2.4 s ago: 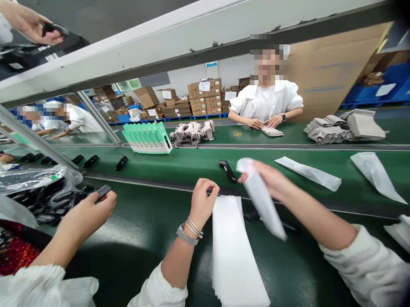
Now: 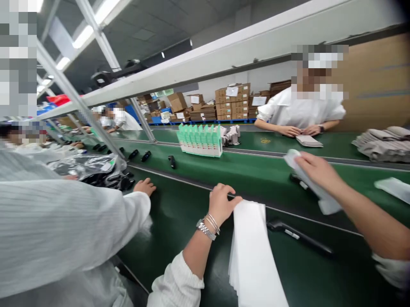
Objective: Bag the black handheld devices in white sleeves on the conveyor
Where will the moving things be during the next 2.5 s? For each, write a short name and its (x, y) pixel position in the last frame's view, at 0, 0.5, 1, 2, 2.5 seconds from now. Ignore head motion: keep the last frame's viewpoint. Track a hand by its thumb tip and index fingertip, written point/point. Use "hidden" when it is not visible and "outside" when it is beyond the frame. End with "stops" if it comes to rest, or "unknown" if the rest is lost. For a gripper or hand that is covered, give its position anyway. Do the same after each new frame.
black handheld device: (302, 184) (299, 176) (295, 167) hidden hidden
black handheld device: (297, 236) (297, 236) (297, 236) (297, 236) (273, 187)
white sleeve: (312, 181) (354, 187) outside stops
white sleeve: hidden hidden hidden (312, 194) (331, 189)
left hand: (241, 199)/(237, 196) (239, 193)/(239, 195) (244, 200)/(244, 202) (242, 214)/(238, 209) (236, 206)/(236, 210)

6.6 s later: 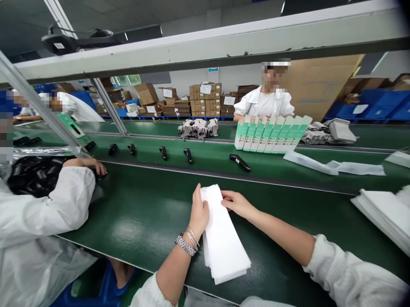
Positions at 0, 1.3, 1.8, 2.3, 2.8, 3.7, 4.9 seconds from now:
black handheld device: (240, 162) (198, 164) (194, 166) (206, 158) (209, 166) (227, 182) hidden
stack of white sleeves: (222, 234) (206, 217) stops
white sleeve: hidden (197, 193) (193, 188) (197, 188) (210, 191) (219, 186) (232, 173)
left hand: (207, 202)/(201, 185) (195, 186)/(195, 188) (198, 180)/(199, 182) (200, 186)/(199, 189) (208, 188)/(209, 190) (202, 187)/(202, 192) (201, 177)/(202, 179)
right hand: (221, 203)/(214, 194) (197, 156)/(200, 149) (194, 167)/(192, 163) (209, 148)/(210, 141) (209, 159)/(208, 152) (215, 185)/(217, 179) (224, 162)/(224, 170)

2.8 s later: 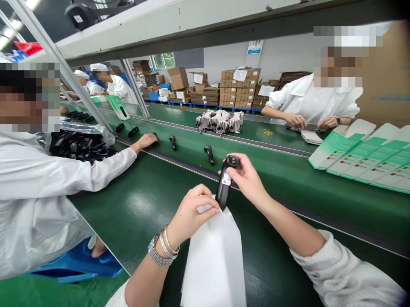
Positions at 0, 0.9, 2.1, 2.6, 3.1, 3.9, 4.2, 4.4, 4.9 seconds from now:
black handheld device: (225, 181) (248, 209) hidden hidden hidden hidden hidden hidden hidden
black handheld device: (213, 157) (213, 157) (213, 157) (293, 172) (231, 170) (226, 181) (228, 179) (236, 172) (218, 177)
white sleeve: (217, 256) (236, 245) (266, 220) (365, 195) stops
white sleeve: hidden hidden hidden hidden (209, 260) (208, 268) (208, 267) (207, 265) (212, 235)
left hand: (219, 210)/(220, 212) (212, 205)/(211, 211) (212, 190)/(213, 192) (202, 194)/(202, 200) (210, 201)/(210, 204) (214, 205)/(215, 207) (214, 204)/(214, 207) (213, 203)/(213, 206) (214, 194)/(214, 197)
right hand: (228, 170)/(229, 158) (230, 206)/(234, 198) (249, 177)/(247, 188) (293, 175)/(297, 170) (231, 167)/(243, 149) (227, 177)/(236, 156) (226, 177)/(237, 155) (234, 171)/(249, 148) (220, 181)/(218, 170)

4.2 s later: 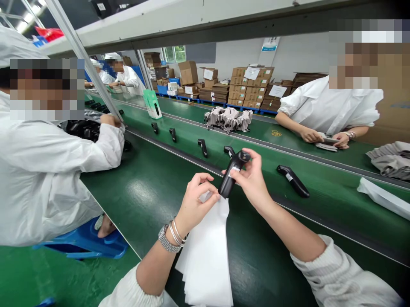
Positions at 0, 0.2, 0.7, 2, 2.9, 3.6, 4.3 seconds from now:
black handheld device: (233, 173) (242, 166) (225, 169) hidden hidden hidden hidden
black handheld device: (293, 181) (293, 181) (293, 181) (304, 156) hidden hidden hidden
black handheld device: (229, 153) (229, 153) (229, 153) (229, 153) (229, 153) (276, 162) (218, 173)
white sleeve: (208, 249) (209, 247) (223, 219) (366, 200) stops
white sleeve: hidden hidden hidden (208, 244) (276, 189) (316, 194) (385, 203)
left hand: (217, 195)/(218, 198) (216, 194)/(216, 197) (219, 186)/(218, 189) (203, 184)/(205, 189) (205, 183)/(206, 186) (203, 191)/(202, 193) (215, 188)/(213, 190)
right hand: (231, 170)/(244, 151) (240, 165)/(256, 145) (225, 173)/(225, 163) (310, 154)/(320, 148) (266, 161)/(260, 165) (277, 159)/(285, 148) (220, 172)/(220, 161)

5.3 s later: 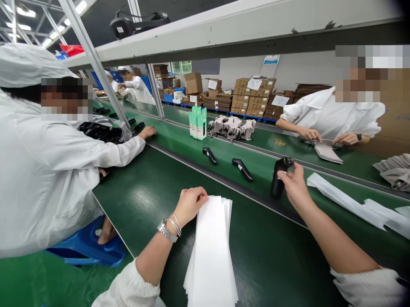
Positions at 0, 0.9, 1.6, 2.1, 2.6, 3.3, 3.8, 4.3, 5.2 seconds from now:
black handheld device: (242, 169) (242, 169) (263, 174) (229, 176) (228, 179) hidden hidden hidden hidden
black handheld device: (209, 155) (209, 155) (209, 155) (209, 155) (209, 155) (209, 155) (209, 155) (256, 168) (233, 178)
white sleeve: (211, 250) (213, 243) (310, 185) (310, 185) (310, 185) hidden hidden hidden hidden
white sleeve: hidden hidden (212, 249) (214, 252) (213, 251) (213, 236) (255, 210) (290, 188) (290, 188)
white sleeve: hidden hidden hidden hidden hidden hidden hidden (211, 228) (211, 243)
left hand: (207, 198)/(205, 201) (214, 188)/(213, 191) (206, 196)/(205, 202) (217, 201)/(215, 202) (217, 198)/(217, 200) (211, 192)/(211, 193) (208, 209)/(203, 203) (208, 198)/(208, 201) (223, 206)/(217, 206)
right hand: (277, 172)/(286, 162) (215, 187)/(209, 190) (265, 179)/(266, 169) (225, 179)/(237, 158) (230, 175)/(235, 163) (210, 197)/(206, 201) unknown

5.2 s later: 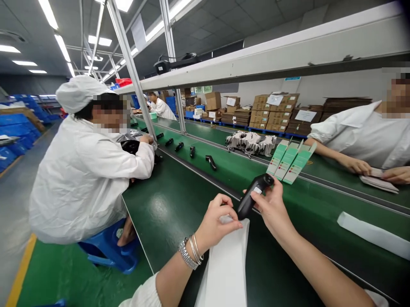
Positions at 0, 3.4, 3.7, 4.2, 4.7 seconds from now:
black handheld device: (211, 161) (211, 161) (261, 189) (268, 188) (259, 185)
white sleeve: (227, 264) hidden (375, 257) stops
left hand: (242, 225)/(235, 224) (63, 289)/(26, 280) (193, 241)/(198, 230) (236, 226)/(229, 216) (233, 210)/(235, 213)
right hand: (251, 190)/(265, 175) (240, 208)/(238, 209) (265, 195)/(265, 193) (272, 193)/(273, 182) (255, 187)/(272, 168)

